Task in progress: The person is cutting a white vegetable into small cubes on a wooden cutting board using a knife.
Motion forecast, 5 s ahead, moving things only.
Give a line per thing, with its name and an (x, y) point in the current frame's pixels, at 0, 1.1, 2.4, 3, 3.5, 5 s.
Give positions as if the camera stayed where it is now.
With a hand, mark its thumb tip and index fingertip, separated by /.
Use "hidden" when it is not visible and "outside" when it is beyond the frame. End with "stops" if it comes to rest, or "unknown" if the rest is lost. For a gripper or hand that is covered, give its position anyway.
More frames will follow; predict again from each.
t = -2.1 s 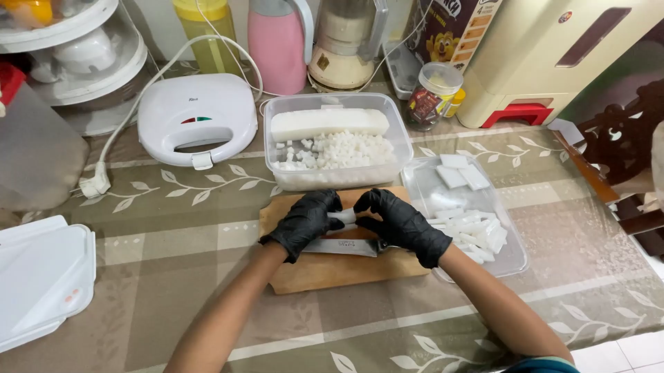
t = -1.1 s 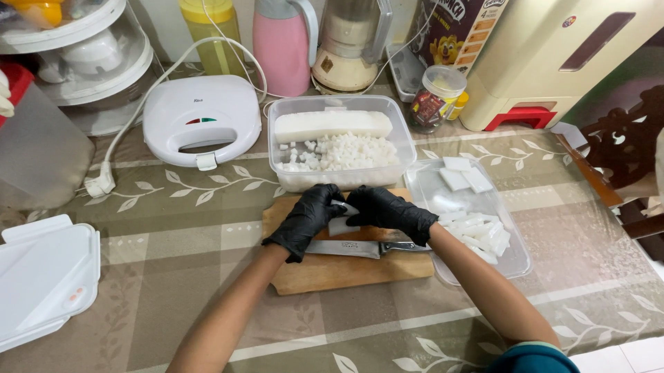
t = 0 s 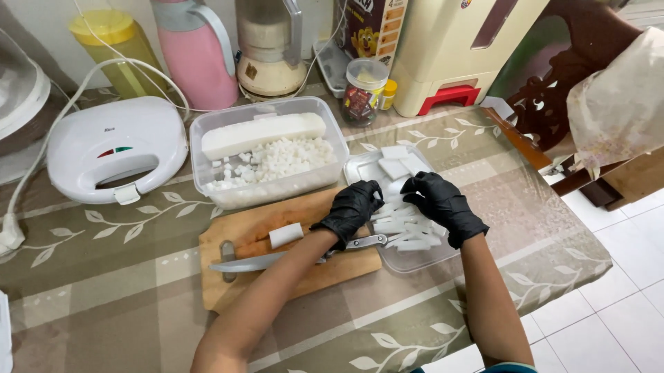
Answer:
white vegetable slice cut into strips: (286, 235) (289, 232) (286, 233) (289, 230) (368, 205) hidden
left hand: (382, 202)/(380, 195) (294, 232)/(288, 216) (294, 236)/(281, 226) (288, 228)/(282, 221) (362, 206)/(361, 200) (375, 217)/(371, 207)
right hand: (405, 198)/(406, 193) (342, 215)/(335, 205) (284, 227)/(282, 217) (416, 206)/(413, 194) (424, 205)/(423, 198) (420, 197)/(420, 188)

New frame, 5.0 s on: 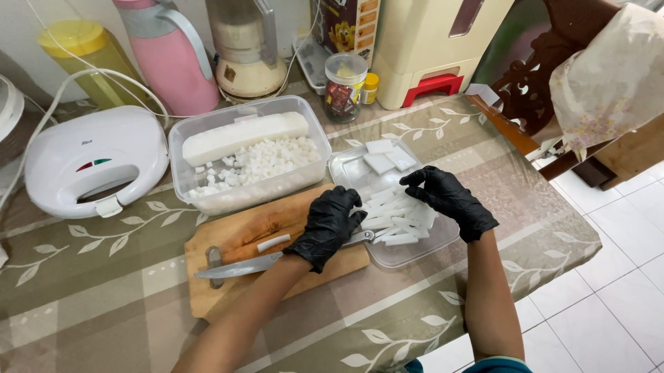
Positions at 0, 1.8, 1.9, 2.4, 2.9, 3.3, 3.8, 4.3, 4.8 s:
thin white vegetable strip: (273, 242) (287, 239) (292, 234) hidden hidden hidden hidden hidden hidden
left hand: (362, 214)/(357, 204) (293, 245)/(280, 227) (298, 243)/(286, 227) (371, 211)/(362, 201) (391, 201)/(384, 192) (387, 193)/(383, 184) (395, 157)/(387, 150) (392, 150)/(392, 150) (394, 152)/(395, 152)
right hand: (406, 192)/(405, 182) (295, 245)/(293, 230) (283, 244)/(281, 229) (393, 183)/(387, 173) (405, 191)/(406, 182) (415, 170)/(415, 160) (400, 166)/(408, 148) (397, 166)/(406, 152) (399, 163)/(405, 154)

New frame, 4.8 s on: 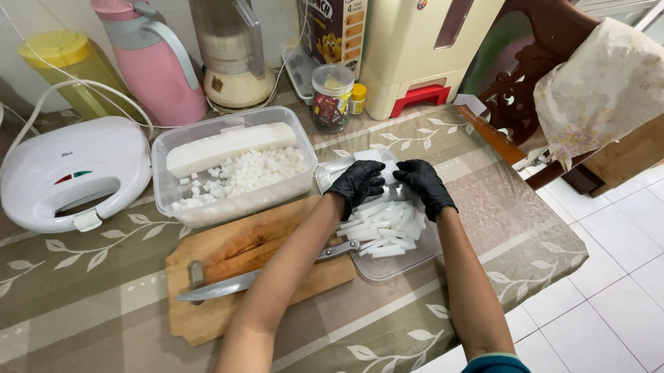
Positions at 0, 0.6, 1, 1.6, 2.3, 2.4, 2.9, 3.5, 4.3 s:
kitchen knife: (266, 275) (266, 275) (266, 275) (266, 275) (266, 275) (266, 275) (266, 275) (266, 275) (271, 240)
square white vegetable slice: (389, 172) (388, 173) (370, 180) (261, 240) (256, 256) (257, 254) (255, 253) (242, 258) (242, 258)
left hand: (382, 164)/(384, 163) (384, 180)/(376, 157) (364, 183)/(362, 175) (260, 256)/(255, 237) (264, 265)/(254, 245) (269, 260)/(259, 235) (269, 252)/(254, 231) (249, 256)/(239, 229) (274, 277)/(262, 262)
right hand: (388, 175)/(394, 166) (391, 177)/(397, 168) (373, 187)/(375, 174) (260, 241)/(257, 234) (265, 266)/(257, 248) (264, 265)/(257, 241) (267, 262)/(259, 241) (283, 278)/(279, 262) (292, 253)/(282, 240)

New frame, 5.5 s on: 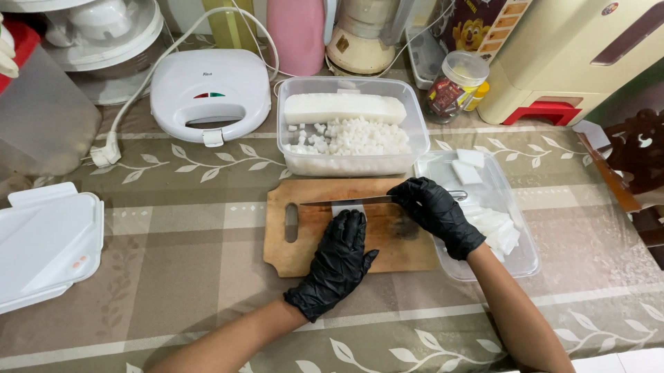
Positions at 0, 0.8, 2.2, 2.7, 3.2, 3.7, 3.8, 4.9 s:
kitchen knife: (384, 199) (381, 200) (385, 201) (382, 204) (374, 206) (391, 204) (391, 203) (379, 212)
right hand: (397, 197)/(392, 196) (393, 199)/(387, 197) (401, 198)/(393, 197) (395, 201)/(390, 200) (385, 205)/(382, 202) (403, 203)/(400, 199) (404, 203)/(399, 199) (393, 213)/(390, 208)

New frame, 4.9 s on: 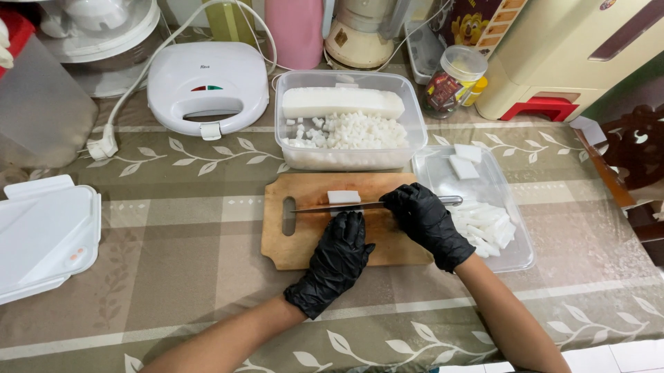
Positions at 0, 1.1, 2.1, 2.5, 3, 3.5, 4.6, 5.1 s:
kitchen knife: (376, 205) (385, 199) (355, 238) (354, 236) (358, 233) stops
square white vegetable slice: (344, 200) (344, 197) (349, 200) (348, 200) (348, 200) (348, 202) (348, 199) (425, 200)
left hand: (373, 244)/(366, 216) (373, 246)/(367, 216) (353, 211)/(344, 172) (353, 215)/(340, 175) (355, 212)/(343, 180) (356, 210)/(347, 189) (350, 207)/(345, 191) (429, 210)/(425, 193)
right hand: (389, 206)/(386, 201) (396, 205)/(394, 194) (362, 233)/(363, 226) (361, 233)/(362, 224) (362, 208)/(364, 194) (343, 202)/(345, 188) (434, 195)/(435, 174) (516, 211)/(522, 192)

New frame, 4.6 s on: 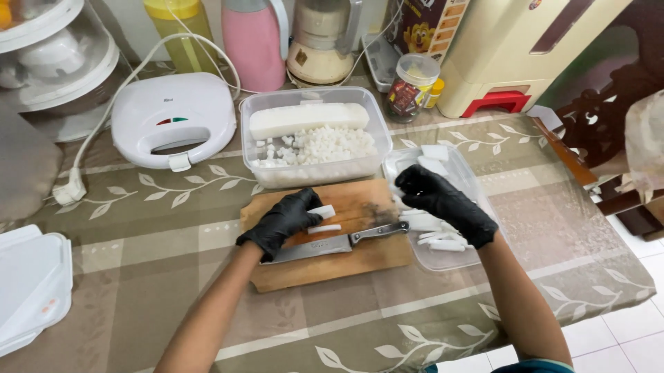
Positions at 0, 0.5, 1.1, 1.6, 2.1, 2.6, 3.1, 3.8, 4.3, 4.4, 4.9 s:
square white vegetable slice: (322, 212) (395, 204) (445, 202) hidden hidden hidden hidden hidden hidden hidden hidden
thin white vegetable strip: (324, 229) (324, 229) (324, 229) (324, 229) (324, 229) (333, 228) (327, 225) (389, 206) (493, 211) (491, 212) hidden
left hand: (324, 220)/(318, 205) (400, 213)/(395, 197) (443, 207)/(442, 194) (463, 210)/(462, 197) (445, 208)/(443, 193) (329, 226)/(324, 210) (329, 235)/(322, 210) (388, 231)/(383, 208) (416, 224)/(413, 202) (418, 222)/(415, 201) (420, 217)/(416, 199)
right hand: (401, 198)/(399, 178) (481, 203)/(485, 185) (482, 208)/(483, 195) (480, 204)/(482, 196) (485, 195)/(487, 187) (379, 209)/(375, 194) (336, 239)/(332, 227) (390, 213)/(391, 207) (491, 218)/(487, 210) (493, 217)/(492, 212) (482, 219)/(481, 211)

